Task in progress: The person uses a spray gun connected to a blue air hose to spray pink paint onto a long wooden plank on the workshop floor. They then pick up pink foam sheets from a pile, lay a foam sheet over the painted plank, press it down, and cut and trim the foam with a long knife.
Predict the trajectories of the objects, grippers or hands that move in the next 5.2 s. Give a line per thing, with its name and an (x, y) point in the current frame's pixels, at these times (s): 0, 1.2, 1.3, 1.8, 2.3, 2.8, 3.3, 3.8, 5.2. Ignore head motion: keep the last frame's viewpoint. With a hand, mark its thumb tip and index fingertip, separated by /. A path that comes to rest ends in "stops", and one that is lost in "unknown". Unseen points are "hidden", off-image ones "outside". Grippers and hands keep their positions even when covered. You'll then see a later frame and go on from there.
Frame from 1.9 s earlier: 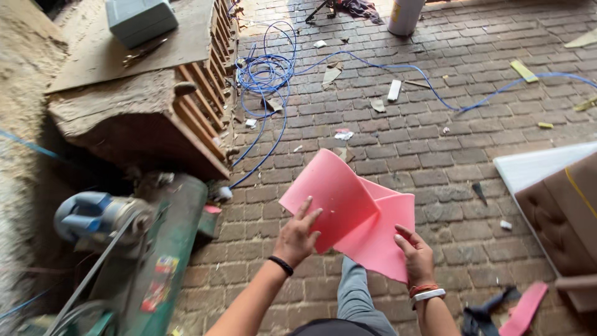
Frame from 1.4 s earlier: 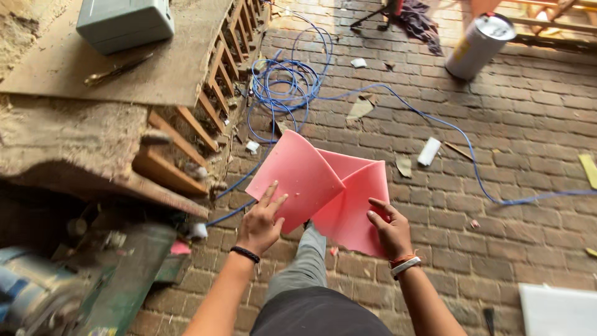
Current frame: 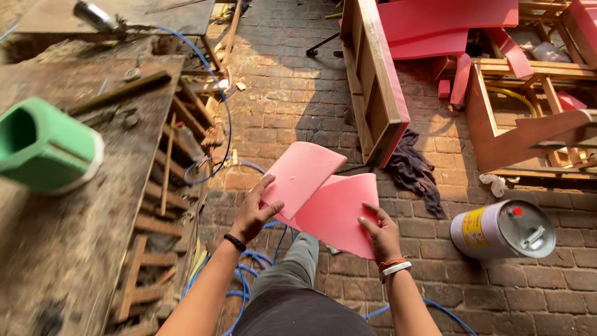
pink foam sheet: (322, 198) (319, 21) (322, 12) (342, 48) (359, 80) (359, 84) (362, 80) (363, 83) (361, 64)
left hand: (283, 203)/(273, 176) (300, 14)/outside (310, 10)/(318, 2) (325, 23)/(327, 24) (368, 54)/(369, 56) (368, 63)/(370, 65) (369, 63)/(371, 64) (371, 68)/(374, 69) (365, 32)/(364, 27)
right hand: (358, 215)/(361, 200) (332, 18)/(322, 14) (343, 6)/outside (378, 86)/(382, 85) (379, 151)/(386, 158) (366, 164)/(375, 170) (372, 157)/(388, 161) (369, 123)/(388, 135) (365, 90)/(383, 101)

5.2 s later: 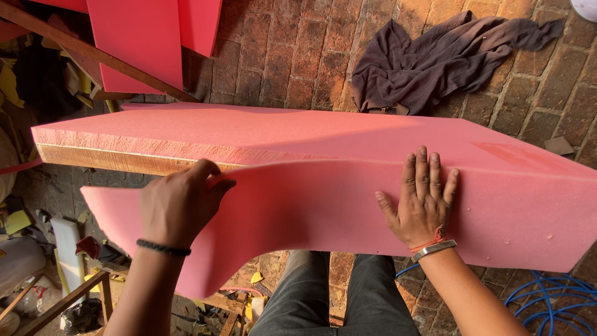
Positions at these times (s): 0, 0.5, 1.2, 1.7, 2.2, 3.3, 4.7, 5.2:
pink foam sheet: (326, 207) (327, 201) (336, 196) (337, 193) (316, 202) (267, 193) (267, 195) (291, 202)
left hand: (232, 182)/(214, 181) (238, 164)/(223, 158) (234, 164)/(218, 158) (196, 153)/(182, 149) (203, 157)/(196, 140) (142, 155)/(137, 139) (175, 173)/(167, 136) (186, 174)/(160, 132)
right hand: (380, 193)/(414, 153) (340, 197)/(362, 159) (258, 185)/(270, 144) (259, 183)/(271, 144) (230, 187)/(255, 151) (177, 187)/(191, 152) (187, 195)/(200, 154) (276, 171)/(325, 138)

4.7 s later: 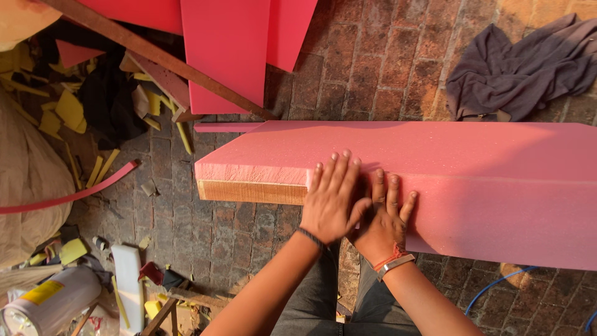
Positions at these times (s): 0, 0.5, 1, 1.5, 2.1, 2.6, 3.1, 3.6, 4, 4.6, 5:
pink foam sheet: (466, 219) (496, 226) (544, 234) (559, 237) (542, 207) stops
left hand: (366, 200)/(352, 160) (370, 200)/(342, 155) (502, 213)/(496, 168) (468, 207)/(462, 171) outside outside outside outside outside outside (372, 278)/(378, 275)
right hand: (345, 220)/(366, 176) (500, 194)/(550, 154) outside outside outside outside outside outside outside outside outside

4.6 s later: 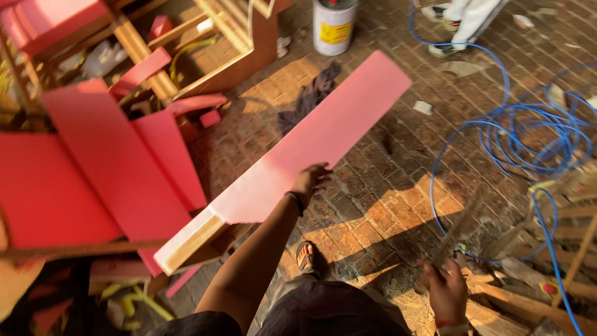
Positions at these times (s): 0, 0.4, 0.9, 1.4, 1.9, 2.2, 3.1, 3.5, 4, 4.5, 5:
long metal knife: (454, 233) (319, 187) (257, 99) (215, 164) (238, 207) (229, 208) (276, 246) (259, 208) (259, 213) (259, 210) (246, 216)
left hand: (323, 161)/(333, 159) (255, 222)/(260, 221) (197, 241)/(205, 234) (179, 220)/(187, 215) (207, 243)/(214, 243) (212, 249)/(218, 250) (208, 216)/(206, 212) (210, 201)/(210, 202) (205, 199)/(202, 200) (217, 215)/(212, 215) (221, 235)/(223, 231)
right hand: (428, 262)/(433, 256) (325, 213)/(325, 206) (256, 119)/(259, 115) (224, 189)/(223, 183) (247, 241)/(249, 223) (245, 234)/(243, 219) (291, 275)/(290, 261) (269, 246)/(270, 230) (269, 251)/(269, 233) (266, 250)/(269, 233) (261, 246)/(264, 238)

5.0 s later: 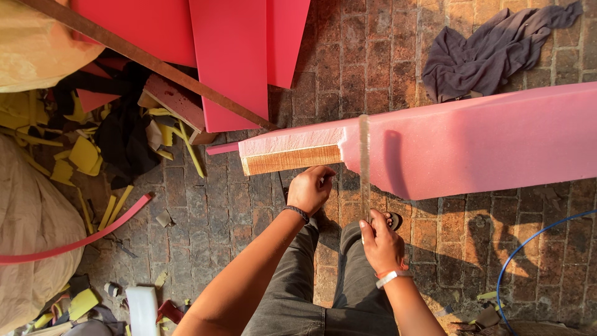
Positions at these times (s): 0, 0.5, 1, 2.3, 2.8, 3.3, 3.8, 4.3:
pink foam sheet: (480, 145) (480, 145) (480, 145) (502, 119) (480, 124) (478, 119) (509, 97) (535, 102)
long metal knife: (365, 173) (339, 162) (346, 162) (370, 145) (348, 139) (402, 116) (480, 96) (535, 95)
left hand: (329, 180)/(333, 176) (320, 182)/(322, 175) (324, 185)/(325, 170) (367, 153)/(367, 155) (363, 159)/(367, 159) (401, 167)/(404, 167) (462, 161)/(467, 165) (516, 147)/(513, 146)
right hand: (363, 222)/(370, 212) (345, 199)/(340, 199) (352, 205)/(348, 208) (417, 138)/(401, 137) (370, 133)/(369, 133) (442, 96)/(426, 99) (523, 83)/(508, 80) (585, 75)/(554, 80)

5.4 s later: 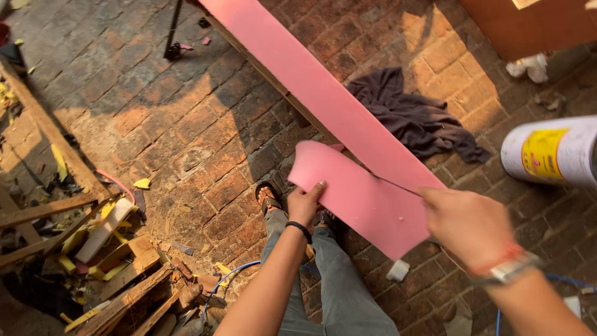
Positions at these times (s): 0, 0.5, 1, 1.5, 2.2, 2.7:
pink foam sheet: (354, 194) (348, 205) (295, 175) (127, 82) outside outside
long metal knife: (399, 187) (443, 241) (392, 218) (283, 49) outside outside
left hand: (322, 180)/(322, 184) (314, 188)/(313, 190) (264, 161)/(261, 161) (44, 98)/(72, 87) (5, 51)/(39, 59) outside
right hand: (433, 207)/(424, 201) (478, 270)/(465, 256) (425, 249)/(418, 236) (288, 119)/(289, 109) outside outside

